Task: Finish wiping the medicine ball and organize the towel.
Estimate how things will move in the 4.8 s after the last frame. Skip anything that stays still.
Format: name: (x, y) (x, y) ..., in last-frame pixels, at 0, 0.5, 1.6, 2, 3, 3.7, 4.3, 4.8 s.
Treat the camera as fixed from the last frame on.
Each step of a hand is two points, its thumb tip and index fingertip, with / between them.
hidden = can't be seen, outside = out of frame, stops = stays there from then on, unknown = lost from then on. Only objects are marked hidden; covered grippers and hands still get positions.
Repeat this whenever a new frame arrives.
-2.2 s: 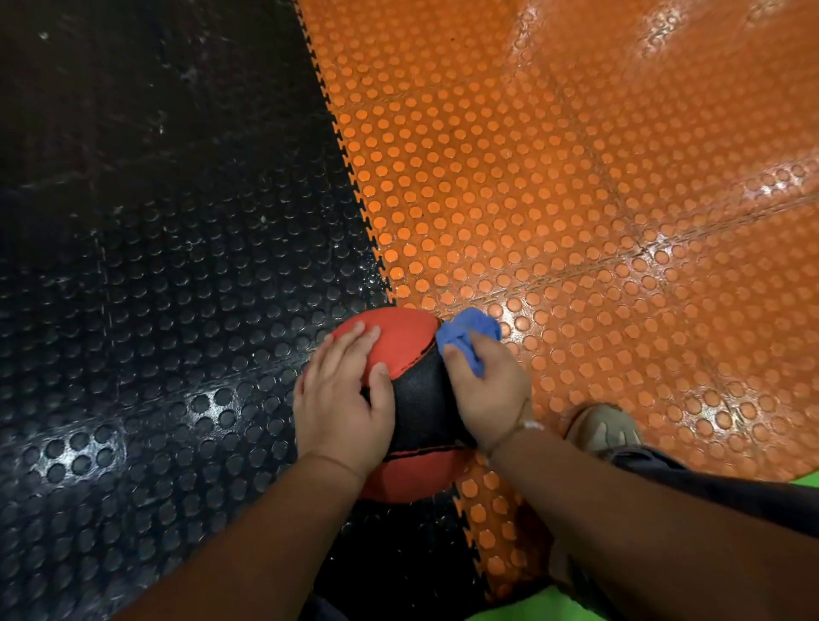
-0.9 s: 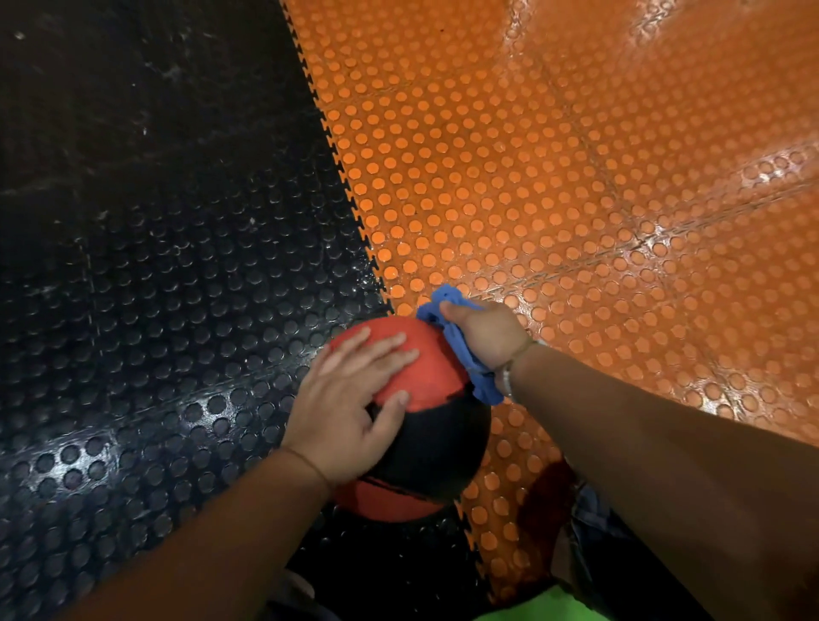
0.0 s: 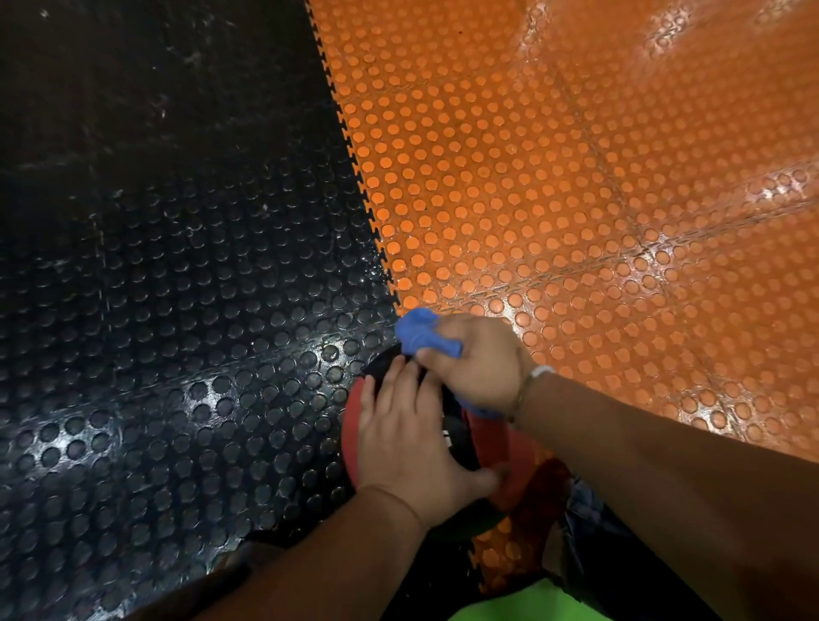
red and black 4 kg medicine ball: (438, 440) (438, 446) (445, 449) (446, 453) (438, 462) (462, 427) (467, 430) (471, 431)
blue towel: (430, 338) (451, 337) (459, 341) (444, 348) (409, 350) (376, 374) (408, 347) (419, 361)
left hand: (513, 473)/(437, 373) (502, 464)/(395, 395) (508, 497)/(442, 388) (510, 508)/(444, 397) (387, 346)/(386, 321) (397, 345)/(390, 339) (424, 345)/(425, 346) (432, 377)/(440, 368)
right hand: (420, 345)/(433, 354) (429, 353)/(432, 356) (437, 342)/(435, 340) (427, 350)/(425, 352) (443, 368)/(447, 296) (473, 336)/(460, 328) (497, 345)/(474, 344) (495, 340)/(472, 338)

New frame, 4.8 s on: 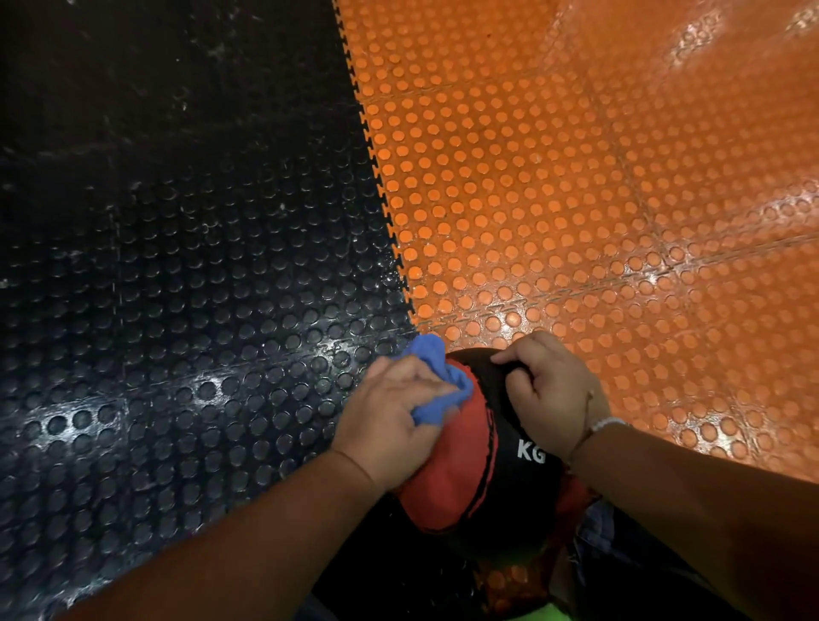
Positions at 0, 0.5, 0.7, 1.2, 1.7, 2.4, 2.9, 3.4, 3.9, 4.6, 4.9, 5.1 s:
red and black 4 kg medicine ball: (489, 456) (489, 453) (486, 434) (484, 429) (450, 470) (430, 444) (449, 421) (410, 349) (415, 349) (408, 322) (420, 314) (416, 320)
blue towel: (438, 379) (408, 382) (438, 369) (416, 359) (461, 403) (525, 436) (540, 384) (488, 298) (472, 309) (435, 256) (478, 258) (471, 269)
left hand: (451, 397)/(459, 387) (418, 380)/(422, 370) (474, 392)/(476, 378) (430, 371)/(433, 353) (427, 293)/(472, 304) (301, 388)/(343, 414) (364, 362)/(420, 413) (318, 327)/(371, 364) (433, 279)/(436, 251) (370, 245)/(369, 235) (393, 231)/(388, 228) (394, 228)/(398, 232)
right hand: (519, 362)/(493, 357) (509, 347)/(481, 349) (500, 317)/(483, 326) (499, 310)/(489, 326) (430, 319)/(433, 286) (486, 404)/(501, 417) (496, 340)/(503, 350) (444, 265)/(461, 272) (455, 311)/(455, 310) (426, 247)/(439, 279) (463, 230)/(475, 266) (459, 272)/(460, 266)

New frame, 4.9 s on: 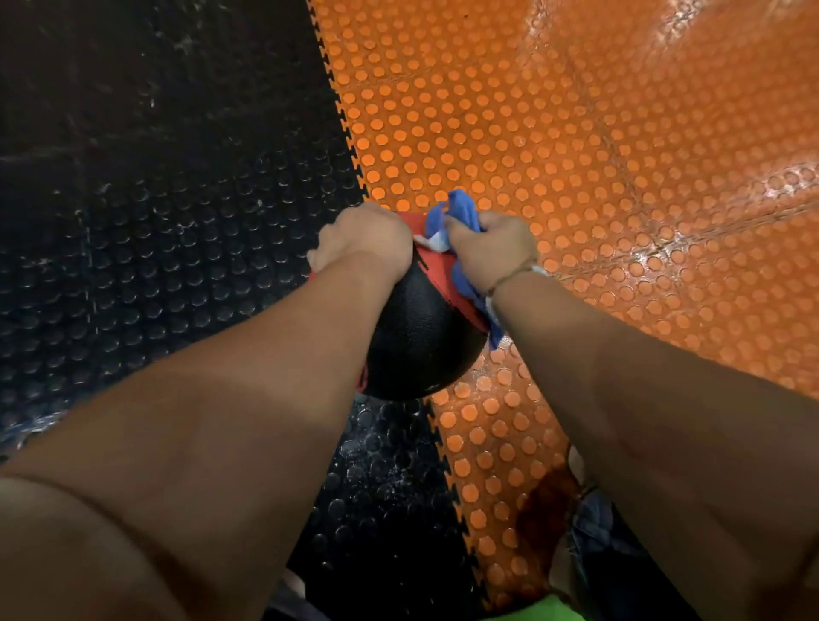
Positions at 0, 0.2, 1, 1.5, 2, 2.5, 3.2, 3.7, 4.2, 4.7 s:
red and black 4 kg medicine ball: (403, 307) (398, 313) (411, 357) (433, 423) (437, 434) (443, 454) (441, 452) (443, 464) (444, 468) (442, 454)
blue towel: (459, 245) (452, 257) (500, 326) (526, 368) (445, 319) (454, 349) (428, 333) (433, 362) (476, 358) (483, 358)
left hand: (369, 221)/(366, 219) (370, 218)/(376, 223) (430, 308)/(422, 272) (403, 373)/(370, 332) (409, 390)/(378, 349) (442, 442)/(407, 385) (441, 432)/(414, 384) (450, 461)/(427, 407) (463, 477)/(444, 415) (455, 441)/(437, 389)
right hand: (442, 216)/(457, 253) (438, 261)/(441, 254) (491, 292)/(489, 317) (503, 320)/(521, 357) (417, 315)/(431, 322) (431, 357)/(430, 359) (407, 343)/(409, 341) (407, 373)/(408, 372) (420, 338)/(430, 341) (439, 335)/(435, 332)

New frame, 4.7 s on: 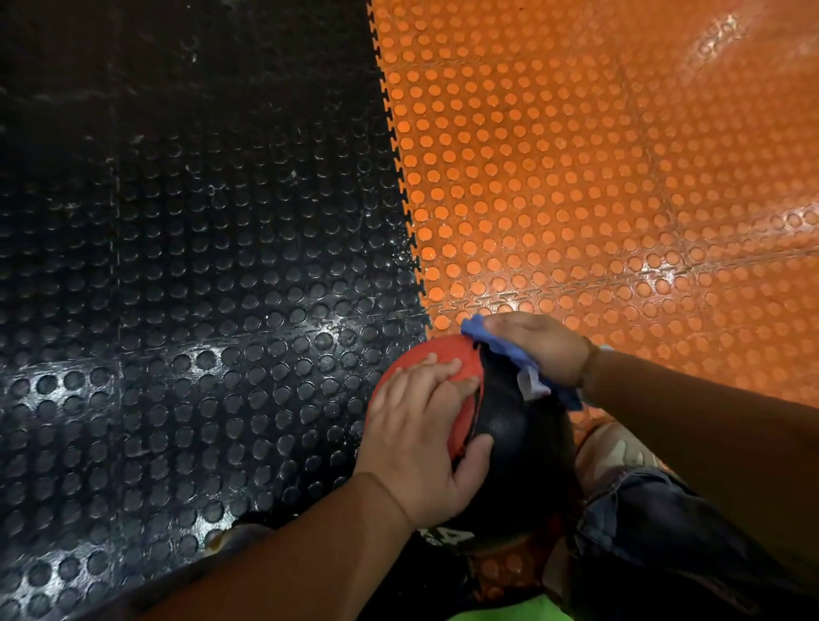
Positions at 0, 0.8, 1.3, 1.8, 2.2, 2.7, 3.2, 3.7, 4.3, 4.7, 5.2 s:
red and black 4 kg medicine ball: (470, 444) (462, 441) (443, 449) (440, 441) (432, 425) (448, 404) (456, 384) (457, 376) (455, 365) (455, 363) (456, 383)
blue towel: (513, 355) (492, 333) (462, 333) (471, 345) (492, 334) (469, 322) (512, 307) (476, 271) (518, 291) (493, 283) (508, 302)
left hand: (484, 433)/(469, 380) (451, 392)/(406, 331) (407, 408)/(381, 352) (397, 393)/(368, 349) (379, 368)/(354, 338) (398, 337)/(367, 315) (468, 358)/(435, 294) (477, 339)/(439, 278) (470, 321)/(435, 264) (474, 317)/(439, 264) (470, 363)/(433, 301)
right hand: (474, 327)/(466, 324) (495, 304)/(478, 322) (465, 315)/(469, 350) (479, 327)/(478, 351) (492, 321)/(484, 351) (468, 315)/(458, 309) (506, 276)/(489, 268) (463, 259)/(452, 258) (495, 263)/(492, 259) (477, 273)/(475, 270) (487, 281)/(487, 272)

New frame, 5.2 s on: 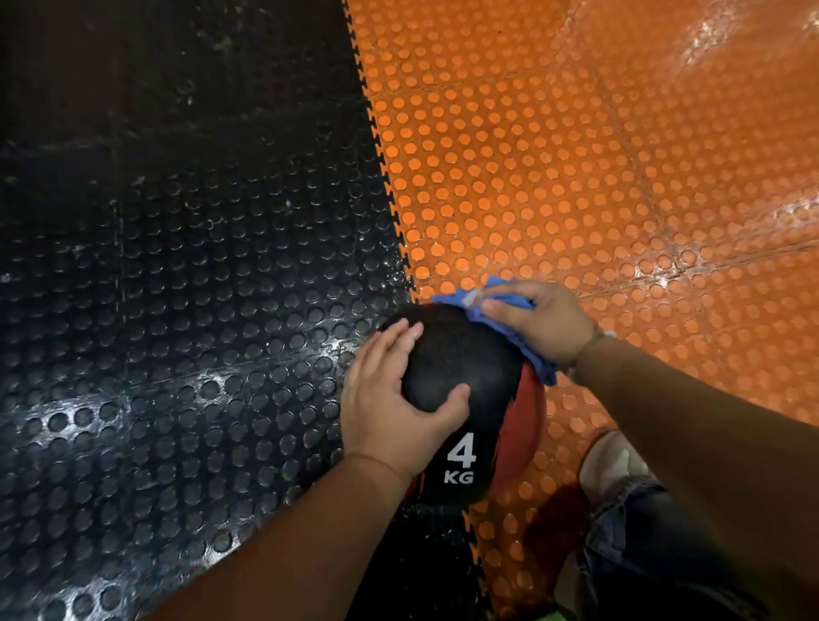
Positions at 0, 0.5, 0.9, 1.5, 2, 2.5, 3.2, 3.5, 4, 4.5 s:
red and black 4 kg medicine ball: (449, 405) (452, 400) (445, 395) (409, 369) (401, 405) (438, 448) (450, 493) (442, 495) (442, 498) (429, 492)
blue towel: (496, 320) (506, 312) (524, 328) (459, 311) (435, 325) (527, 375) (539, 422) (501, 389) (492, 374) (560, 453)
left hand: (460, 384)/(423, 324) (466, 376)/(429, 313) (449, 357)/(417, 302) (389, 311)/(378, 270) (402, 412)/(388, 351) (422, 394)/(379, 355) (467, 413)/(406, 374) (448, 418)/(395, 380) (450, 422)/(399, 381) (346, 396)/(380, 460)
right hand: (475, 301)/(475, 292) (479, 283)/(482, 283) (504, 300)/(501, 312) (453, 322)/(446, 300) (426, 320)/(418, 316) (521, 328)/(525, 348) (521, 394)/(518, 404) (490, 379)/(497, 410) (460, 369)/(471, 373) (541, 384)/(523, 415)

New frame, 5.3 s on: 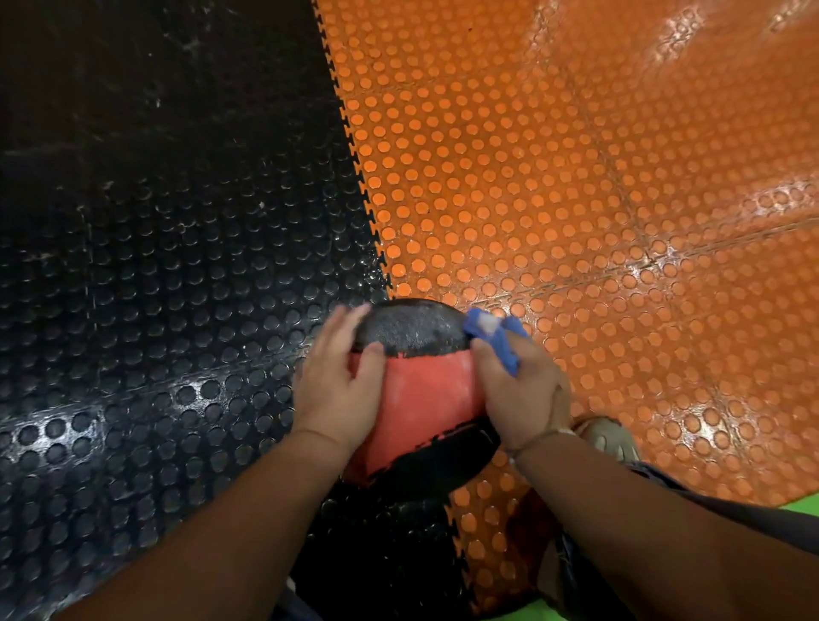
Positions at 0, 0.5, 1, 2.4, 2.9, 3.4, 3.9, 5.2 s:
red and black 4 kg medicine ball: (409, 401) (426, 405) (414, 410) (397, 410) (402, 410) (420, 410) stops
blue towel: (494, 335) (463, 319) (437, 329) (414, 326) (416, 321) (443, 329) (488, 331) (450, 396)
left hand: (381, 337)/(369, 304) (424, 355)/(418, 318) (402, 356)/(401, 324) (367, 355)/(376, 320) (389, 358)/(392, 321) (409, 348)/(406, 298) (414, 344)/(421, 303) (405, 331)/(412, 298)
right hand: (477, 336)/(470, 327) (454, 324)/(445, 320) (421, 345)/(411, 339) (409, 320)/(402, 343) (395, 320)/(393, 327) (432, 339)/(429, 331) (468, 325)/(467, 321) (428, 426)/(439, 428)

